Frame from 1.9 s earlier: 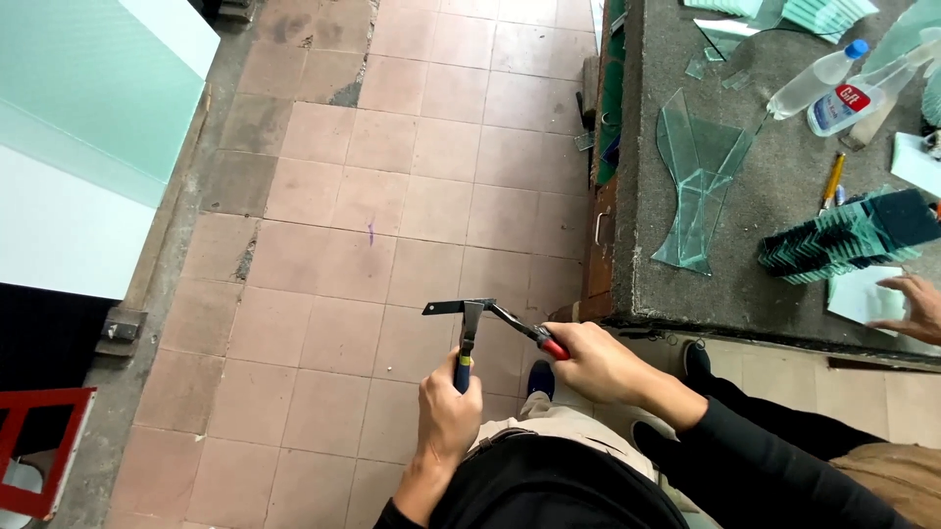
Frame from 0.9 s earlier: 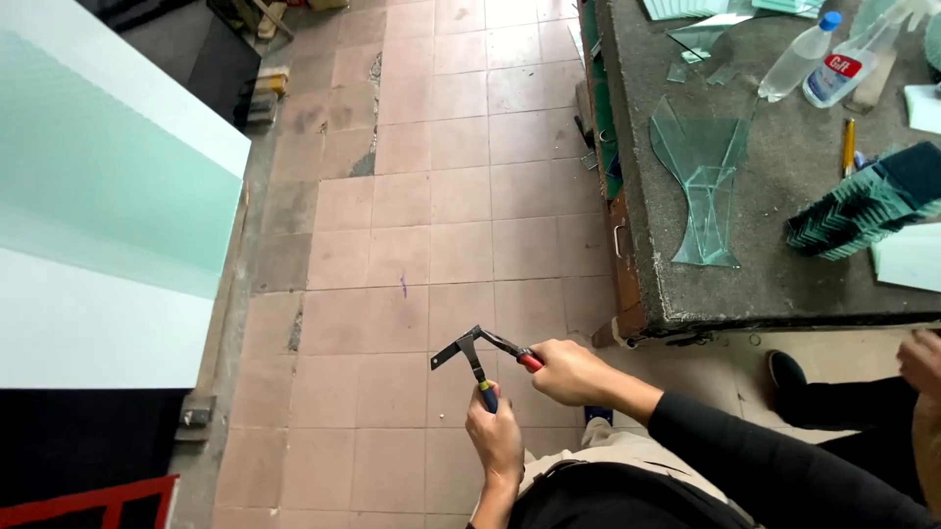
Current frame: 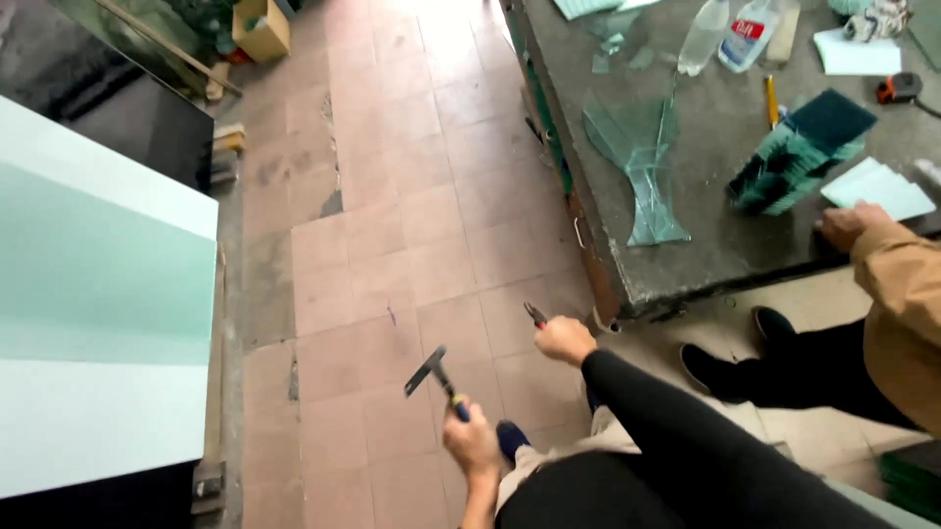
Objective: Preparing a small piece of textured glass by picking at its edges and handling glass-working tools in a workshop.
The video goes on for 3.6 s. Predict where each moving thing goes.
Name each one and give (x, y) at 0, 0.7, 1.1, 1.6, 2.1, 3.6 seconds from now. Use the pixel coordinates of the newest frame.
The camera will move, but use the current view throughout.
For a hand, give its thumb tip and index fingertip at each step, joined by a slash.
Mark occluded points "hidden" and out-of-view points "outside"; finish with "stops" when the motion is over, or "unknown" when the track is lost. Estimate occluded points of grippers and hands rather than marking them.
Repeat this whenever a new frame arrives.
red-handled pliers: (538, 317) (481, 364) (479, 363) (481, 361) (493, 351) (692, 301)
blue and yellow handled glass pliers: (454, 398) (425, 412) (436, 415) (437, 416) (453, 394) (501, 389)
black metal blade strip: (425, 370) (389, 381) (402, 381) (399, 380) (421, 354) (476, 351)
left hand: (468, 401)/(469, 396) (448, 412)/(455, 419) (456, 417)/(464, 419) (456, 421)/(463, 427) (485, 416)/(476, 418) (517, 406)/(520, 402)
right hand: (537, 331)/(544, 339) (515, 385)/(500, 379) (512, 380)/(505, 369) (517, 380)/(507, 369) (524, 388)/(519, 376) (678, 292)/(681, 299)

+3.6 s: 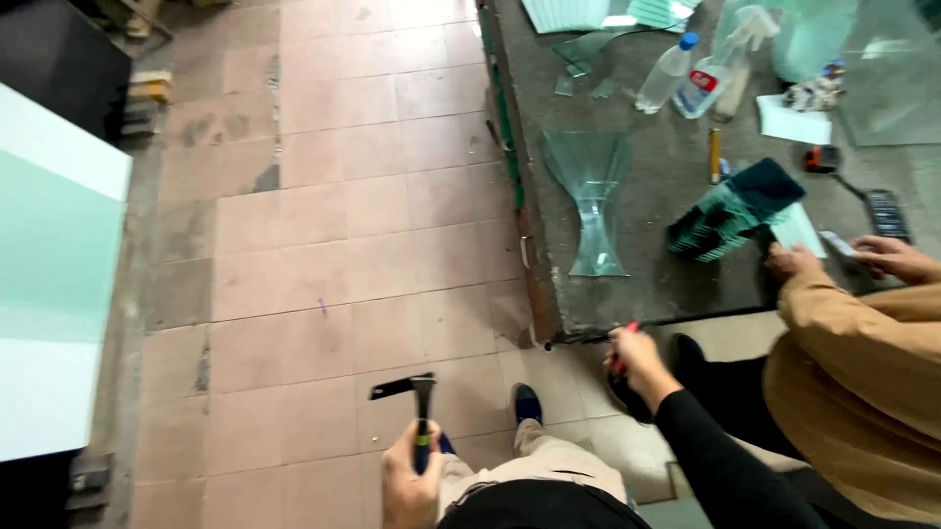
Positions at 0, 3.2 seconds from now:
blue and yellow handled glass pliers: (422, 431) outside
black metal blade strip: (400, 386) outside
left hand: (436, 449)/(440, 446) outside
right hand: (611, 333)/(614, 340) outside

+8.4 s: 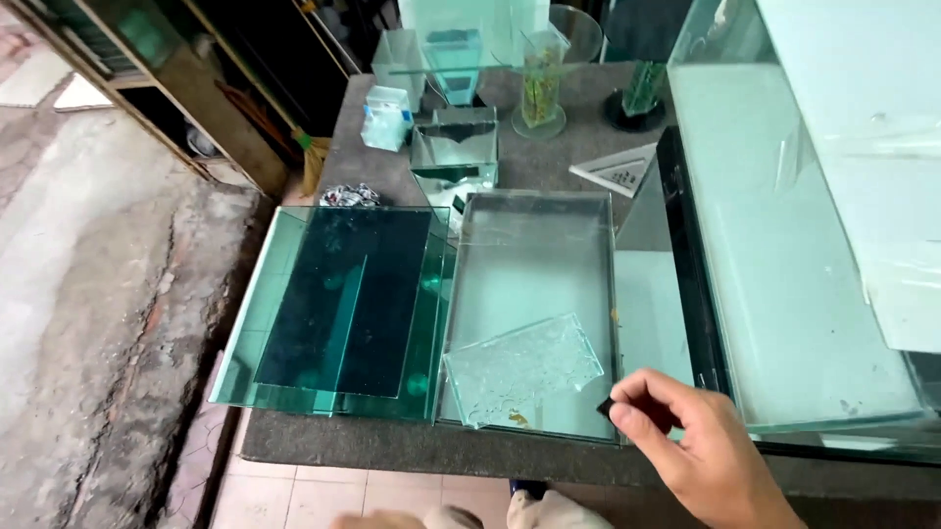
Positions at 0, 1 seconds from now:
black metal blade strip: (607, 407) (555, 344)
left hand: (378, 517)/outside (495, 441)/(500, 345)
right hand: (616, 407)/(620, 426) (560, 349)/(559, 350)

